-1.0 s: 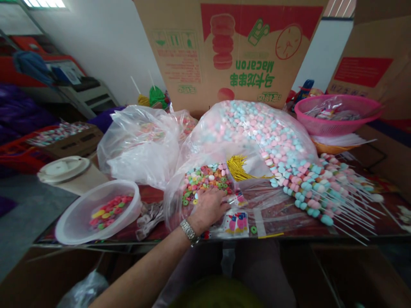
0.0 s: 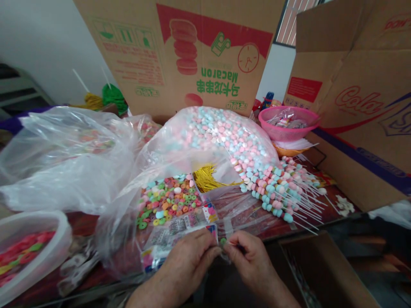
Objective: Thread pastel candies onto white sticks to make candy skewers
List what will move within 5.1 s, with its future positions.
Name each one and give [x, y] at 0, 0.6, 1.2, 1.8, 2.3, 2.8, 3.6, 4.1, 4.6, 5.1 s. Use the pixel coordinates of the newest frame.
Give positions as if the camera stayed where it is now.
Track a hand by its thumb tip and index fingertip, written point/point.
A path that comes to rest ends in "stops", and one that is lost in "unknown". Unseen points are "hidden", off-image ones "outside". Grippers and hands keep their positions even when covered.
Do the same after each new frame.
pastel candy skewer: hidden hidden [251, 229] [246, 243] [204, 243] [195, 228] [202, 210] [203, 250] [195, 261] [171, 306]
clear printed candy wrapper: [209, 237] [211, 222] [198, 233] [209, 247] [192, 238] [195, 228] [202, 210] [203, 250] [195, 261] [171, 306]
left hand: [217, 253]/[215, 257] [207, 229]/[214, 226] [193, 236]/[204, 225] [206, 244]/[215, 237] [190, 215]/[195, 197] [211, 226]/[216, 240] [195, 253]/[196, 234] [210, 255]/[212, 251] [210, 249]/[209, 263] [210, 271]/[197, 287]
right hand: [226, 246]/[230, 260] [279, 195]/[281, 199] [289, 238]/[278, 233] [287, 248]/[275, 245] [228, 268]/[223, 279] [211, 257]/[211, 273] [231, 252]/[233, 276] [238, 249]/[251, 272] [208, 246]/[211, 257] [210, 269]/[199, 265]

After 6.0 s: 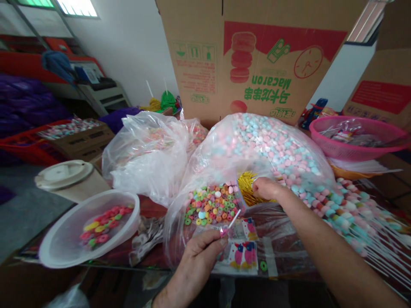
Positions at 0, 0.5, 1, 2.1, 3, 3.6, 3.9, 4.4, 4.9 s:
pastel candy skewer: [220, 238] [216, 239] [237, 261] [242, 286] outside [230, 293] [233, 303] [237, 298] outside
clear printed candy wrapper: [220, 238] [216, 239] [237, 261] [242, 286] outside [228, 298] [231, 307] [235, 303] outside
gold twist tie: hidden [264, 172] [238, 246] [248, 264] [260, 290] [249, 263] [248, 262] [251, 257] hidden
left hand: [229, 241]/[230, 248] [228, 230]/[227, 239] [244, 256]/[245, 272] [255, 266]/[254, 274] [256, 307]/[261, 271] [256, 278]/[247, 272] [248, 263]/[245, 264] [253, 264]/[250, 266] [193, 248]/[241, 288]
right hand: [247, 189]/[247, 186] [263, 176]/[256, 179] [242, 247]/[241, 209] [249, 270]/[239, 238] [253, 300]/outside [257, 274]/[245, 270] [254, 273]/[239, 265] [258, 265]/[254, 272] [230, 277]/[239, 298]

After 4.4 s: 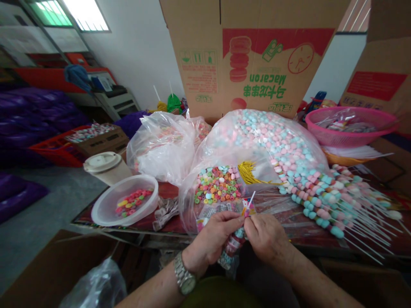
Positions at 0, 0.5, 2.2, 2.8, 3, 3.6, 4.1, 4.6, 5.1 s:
pastel candy skewer: [234, 242] [212, 263] outside hidden hidden hidden hidden hidden hidden
clear printed candy wrapper: [233, 245] [212, 265] outside hidden hidden hidden hidden hidden hidden
gold twist tie: [246, 216] hidden outside hidden hidden hidden hidden hidden hidden
pastel candy skewer: hidden hidden hidden hidden hidden hidden [304, 206] [284, 223] [262, 224]
clear printed candy wrapper: hidden hidden [242, 202] [233, 197] [236, 198] [256, 207] [246, 204] [247, 214] [251, 217]
left hand: [246, 219]/[245, 222] [201, 192]/[234, 220] [244, 206]/[237, 198] [233, 199]/[237, 202] [234, 197]/[234, 201] [255, 209]/[254, 213] [241, 204]/[249, 202] [246, 210]/[250, 210] [253, 204]/[257, 196]
right hand: [250, 221]/[248, 228] [229, 225]/[235, 237] outside [240, 200]/[238, 200] [243, 200]/[241, 204] [309, 198]/[308, 211] [331, 224]/[323, 214] [324, 241]/[308, 230] [288, 245]/[276, 247]

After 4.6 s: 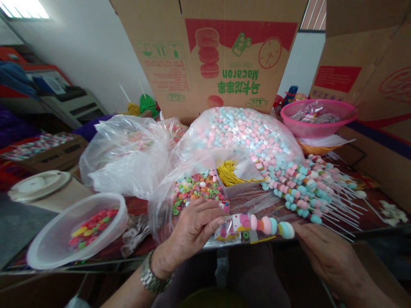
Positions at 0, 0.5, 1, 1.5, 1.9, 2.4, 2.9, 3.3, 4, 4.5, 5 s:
pastel candy skewer: [266, 225] [244, 230] [219, 225] [206, 213] [217, 199] [214, 200] [231, 197] [224, 231] [211, 267] [204, 276] [202, 232]
clear printed candy wrapper: [225, 226] [229, 228] [214, 220] [204, 212] [217, 199] [214, 200] [231, 197] [224, 231] [211, 267] [204, 276] [202, 232]
left hand: [223, 222]/[228, 220] [231, 213]/[235, 203] [212, 185]/[215, 191] [208, 197]/[216, 209] [244, 237]/[246, 237] [229, 210]/[241, 228] [233, 236]/[228, 244] [235, 235]/[233, 226] [235, 243]/[234, 248] [230, 268]/[225, 282] [207, 226]/[210, 235]
right hand: [304, 238]/[289, 229] [271, 249]/[261, 252] [241, 255]/[237, 265] [232, 251]/[226, 259] [237, 241]/[229, 250] [234, 237]/[225, 234] [244, 223]/[240, 235] [248, 228]/[246, 236] [234, 220]/[234, 232] [233, 260]/[229, 262] [233, 181]/[233, 189]

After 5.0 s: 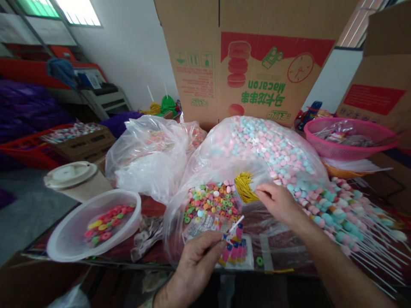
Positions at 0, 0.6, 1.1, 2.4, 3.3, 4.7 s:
pastel candy skewer: [218, 250] [207, 243] [207, 251] [222, 270] [219, 253] hidden
clear printed candy wrapper: [218, 250] [207, 243] [207, 251] [222, 270] [219, 253] hidden
gold twist tie: hidden hidden [252, 182] [227, 237] [215, 300] hidden
left hand: [225, 245]/[227, 255] [218, 226]/[217, 230] [218, 231]/[216, 233] [235, 242]/[236, 253] [190, 231]/[224, 240] [227, 225]/[223, 225]
right hand: [253, 197]/[252, 205] [250, 185]/[252, 181] [250, 188]/[251, 184] [236, 244]/[254, 212] [233, 285]/[228, 299] [341, 298]/[342, 279]

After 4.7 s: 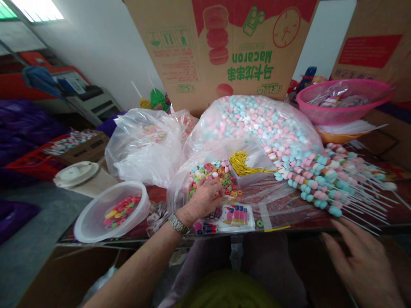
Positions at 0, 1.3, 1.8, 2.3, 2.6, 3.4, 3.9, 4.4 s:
clear printed candy wrapper: [218, 202] [225, 187] [236, 200] [237, 210] [239, 214] [242, 221] [239, 224] [233, 195]
pastel candy skewer: hidden hidden [296, 168] [294, 203] [303, 200] [273, 212] [248, 225] [238, 201]
left hand: [226, 198]/[222, 199] [220, 192]/[226, 195] [232, 204]/[242, 202] [237, 214]/[245, 215] [239, 221]/[244, 226] [254, 228]/[255, 230] [247, 239]/[243, 232] [223, 208]/[216, 192]
right hand: [327, 239]/[329, 225] [262, 135]/[262, 137] [334, 160]/[324, 163] [330, 195]/[324, 197] [347, 197]/[345, 200] [296, 197]/[291, 200] [281, 234]/[268, 223] [248, 223]/[247, 239]

